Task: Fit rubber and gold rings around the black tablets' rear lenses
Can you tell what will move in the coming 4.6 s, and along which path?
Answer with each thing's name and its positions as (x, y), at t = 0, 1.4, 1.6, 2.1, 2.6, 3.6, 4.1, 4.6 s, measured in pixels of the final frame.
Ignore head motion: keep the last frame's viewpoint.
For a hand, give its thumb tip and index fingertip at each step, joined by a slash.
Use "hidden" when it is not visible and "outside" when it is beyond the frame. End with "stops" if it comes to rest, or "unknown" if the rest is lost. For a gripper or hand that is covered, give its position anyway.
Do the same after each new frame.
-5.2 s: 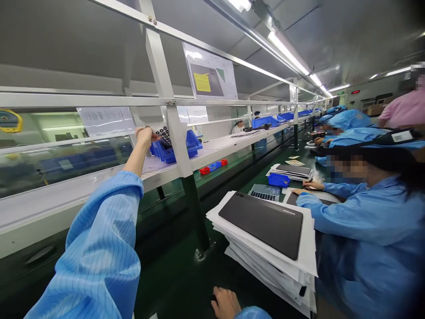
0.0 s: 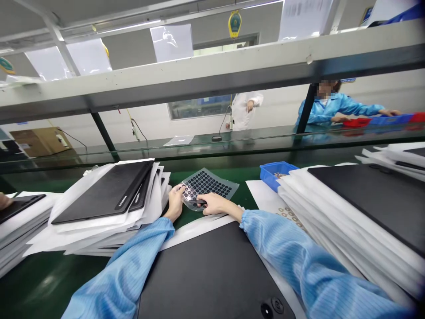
clear sheet of black rubber rings: (208, 189) (216, 186) (216, 186) (217, 187) (217, 187) stops
black tweezers: (201, 202) (195, 191) (198, 187) (200, 185) stops
left hand: (184, 183)/(185, 182) (193, 187)/(197, 190) (193, 187)/(196, 190) (193, 187)/(196, 190) (194, 188)/(197, 190) (195, 188)/(198, 191) (196, 190)/(198, 197) (197, 189)/(200, 196)
right hand: (203, 212)/(201, 206) (190, 196)/(194, 197) stops

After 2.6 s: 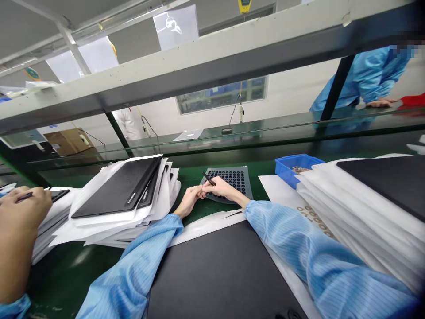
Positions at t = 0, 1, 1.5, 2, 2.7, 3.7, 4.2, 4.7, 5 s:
black tweezers: (209, 180) (210, 179) (211, 181) (210, 181) (210, 183) (210, 184) (208, 182) (200, 190) (201, 190)
left hand: (203, 184)/(206, 187) (203, 184)/(207, 187) (204, 186)/(207, 193) (205, 186)/(208, 192) (206, 186)/(209, 192) (206, 186)/(210, 191) (201, 184)/(205, 187) (199, 188)/(200, 195) (197, 185)/(201, 188)
right hand: (202, 191)/(203, 195) (202, 190)/(203, 194) (200, 190)/(204, 194) (200, 190)/(204, 195) (199, 190)/(205, 195) (206, 193)/(204, 197) (204, 191)/(202, 194) (203, 201)/(203, 197) (206, 202)/(206, 199)

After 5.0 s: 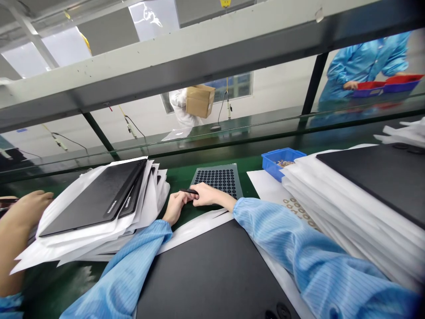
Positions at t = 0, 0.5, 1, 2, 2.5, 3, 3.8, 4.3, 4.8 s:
clear sheet of black rubber rings: (217, 182) (207, 177) (207, 179) (200, 181) stops
black tweezers: (191, 191) (187, 210) (186, 210) (193, 190) (191, 195) (197, 190) stops
right hand: (196, 203)/(196, 200) (195, 214)/(195, 214) (196, 214)/(194, 216) (202, 192)/(195, 192) (192, 208)/(199, 203) (196, 202)/(199, 205) (198, 207)/(201, 208) (200, 209)/(202, 207) (201, 206)/(202, 207)

